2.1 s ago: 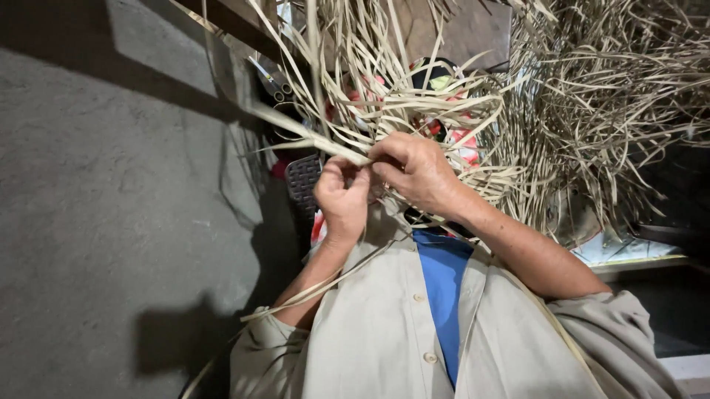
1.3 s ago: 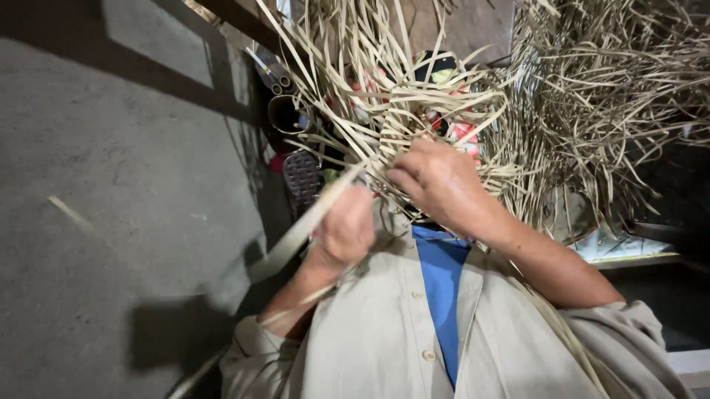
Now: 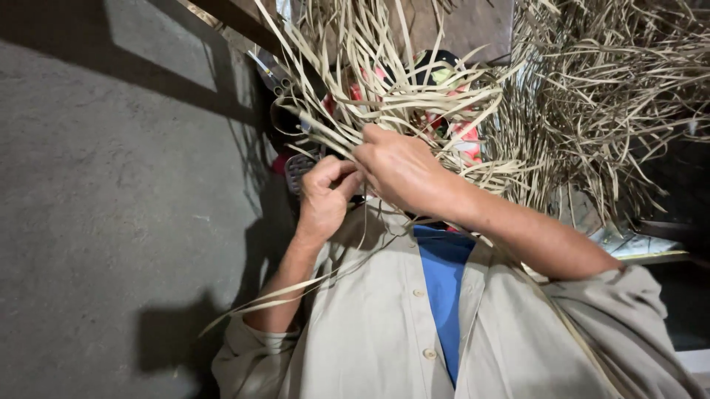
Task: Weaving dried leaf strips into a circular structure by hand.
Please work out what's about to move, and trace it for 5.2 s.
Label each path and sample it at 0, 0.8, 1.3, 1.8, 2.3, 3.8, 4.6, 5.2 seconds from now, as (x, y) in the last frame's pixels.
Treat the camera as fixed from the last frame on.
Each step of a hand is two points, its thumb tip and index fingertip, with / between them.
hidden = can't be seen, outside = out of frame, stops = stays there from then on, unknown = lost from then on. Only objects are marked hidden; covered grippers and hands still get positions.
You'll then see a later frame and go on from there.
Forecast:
left hand: (362, 175)/(363, 169) (354, 166)/(361, 164) (362, 165)/(365, 163) (370, 168)/(370, 164) (366, 170)/(361, 167) (372, 162)/(372, 162) (376, 163)/(376, 168) (370, 162)/(368, 157)
right hand: (359, 167)/(372, 167) (358, 186)/(359, 183) (388, 181)/(398, 181) (379, 183)/(387, 185) (367, 171)/(355, 176) (386, 198)/(375, 191) (386, 167)/(387, 177) (371, 209)/(372, 174)

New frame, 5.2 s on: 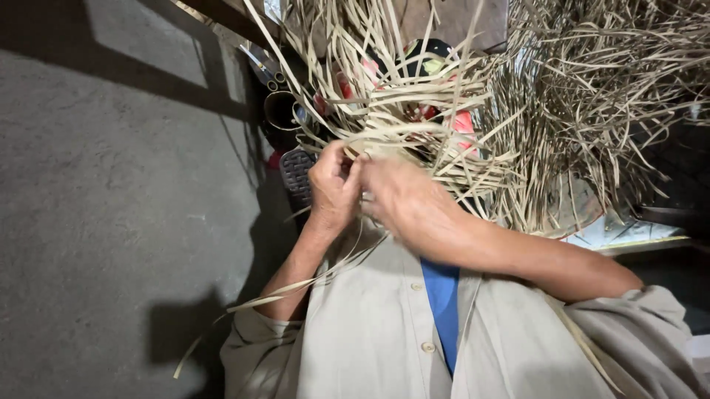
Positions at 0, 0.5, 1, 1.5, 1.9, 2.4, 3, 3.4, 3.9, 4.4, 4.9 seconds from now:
left hand: (362, 157)/(360, 153) (350, 146)/(354, 143) (278, 116)/(288, 131) (367, 154)/(358, 151) (349, 149)/(351, 152) (359, 196)/(356, 220) (348, 164)/(344, 163) (353, 167)/(353, 169) (350, 162)/(354, 164) (361, 164)/(364, 163) (358, 159)/(360, 155)
right hand: (363, 205)/(363, 170) (390, 194)/(397, 191) (391, 191)/(394, 191) (368, 166)/(359, 148) (354, 160)/(370, 154) (380, 173)/(380, 164) (369, 169)/(382, 175) (355, 165)/(360, 165) (333, 152)/(335, 147) (366, 189)/(360, 186) (381, 183)/(379, 184)

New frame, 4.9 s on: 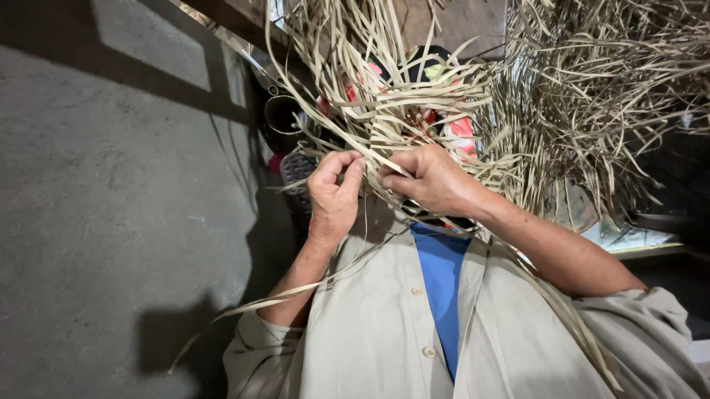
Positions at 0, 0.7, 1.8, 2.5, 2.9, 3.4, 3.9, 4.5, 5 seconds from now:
left hand: (360, 160)/(362, 157) (354, 167)/(359, 175) (364, 158)/(361, 171) (363, 156)/(354, 172) (367, 154)/(364, 149) (318, 131)/(323, 142) (360, 156)/(346, 154) (353, 141)/(353, 167) (352, 175)/(348, 174)
right hand: (382, 184)/(380, 185) (360, 163)/(368, 153) (388, 181)/(393, 191) (468, 188)/(493, 150) (376, 194)/(392, 180) (396, 193)/(399, 196) (363, 156)/(350, 136) (308, 280)/(282, 268) (371, 177)/(400, 181)

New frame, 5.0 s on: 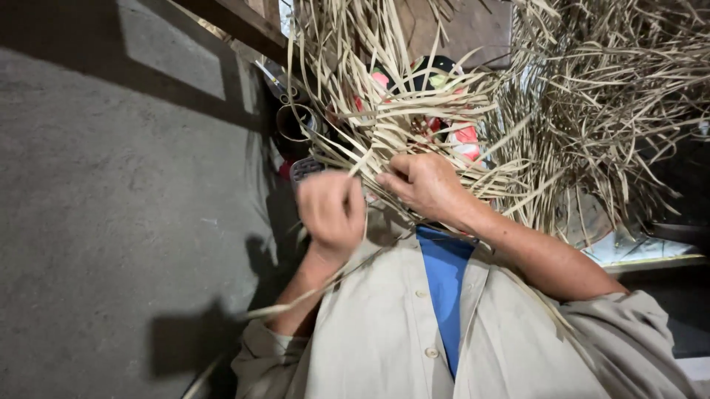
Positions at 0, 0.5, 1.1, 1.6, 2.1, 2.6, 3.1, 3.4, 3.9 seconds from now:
left hand: (357, 178)/(353, 177) (356, 173)/(353, 173) (356, 164)/(351, 159) (363, 166)/(365, 161) (366, 162)/(366, 154) (365, 166)/(364, 166) (360, 168)/(360, 173) (364, 161)/(362, 170) (365, 154)/(366, 163)
right hand: (376, 180)/(404, 184) (380, 182)/(396, 184) (349, 161)/(346, 156) (367, 186)/(363, 183) (384, 177)/(390, 171) (354, 169)/(338, 156) (345, 158)/(345, 162) (374, 191)/(386, 196) (381, 177)/(399, 170)

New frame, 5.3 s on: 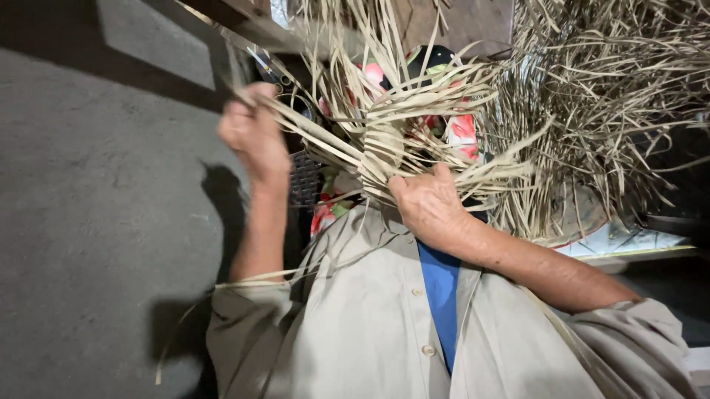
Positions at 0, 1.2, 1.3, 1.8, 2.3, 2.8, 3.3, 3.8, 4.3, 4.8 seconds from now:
left hand: (270, 84)/(275, 85) (357, 137)/(356, 141) (357, 137)/(351, 143) (364, 164)/(339, 159) (356, 165)/(355, 161) (351, 154)/(345, 153) (344, 150)/(353, 149) (352, 155)/(357, 152) (361, 153)/(361, 147) (357, 158)/(354, 162)
right hand: (399, 197)/(404, 197) (336, 203)/(328, 189) (315, 263)/(303, 256) (381, 165)/(397, 167) (359, 161)/(368, 162) (339, 149)/(338, 152) (351, 179)/(348, 167) (377, 164)/(382, 160) (374, 175)/(377, 175) (355, 164)/(326, 149)

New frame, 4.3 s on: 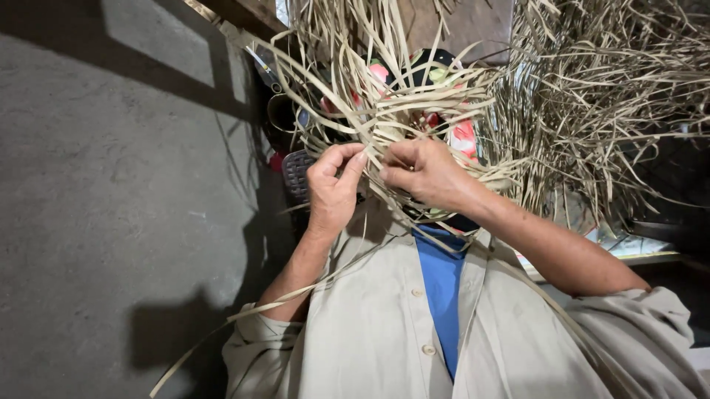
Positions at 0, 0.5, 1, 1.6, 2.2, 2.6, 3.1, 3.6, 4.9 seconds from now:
left hand: (366, 153)/(366, 146) (361, 157)/(358, 162) (358, 155)/(358, 161) (363, 149)/(363, 155) (362, 148)/(360, 160) (367, 149)/(362, 160) (361, 148)/(357, 149) (289, 96)/(294, 107) (350, 140)/(348, 145)
right hand: (378, 174)/(381, 174) (364, 161)/(335, 146) (347, 147)/(349, 147) (375, 183)/(378, 181) (380, 173)/(378, 165) (375, 163)/(367, 166) (359, 262)/(340, 244) (395, 188)/(402, 192) (360, 156)/(368, 153)

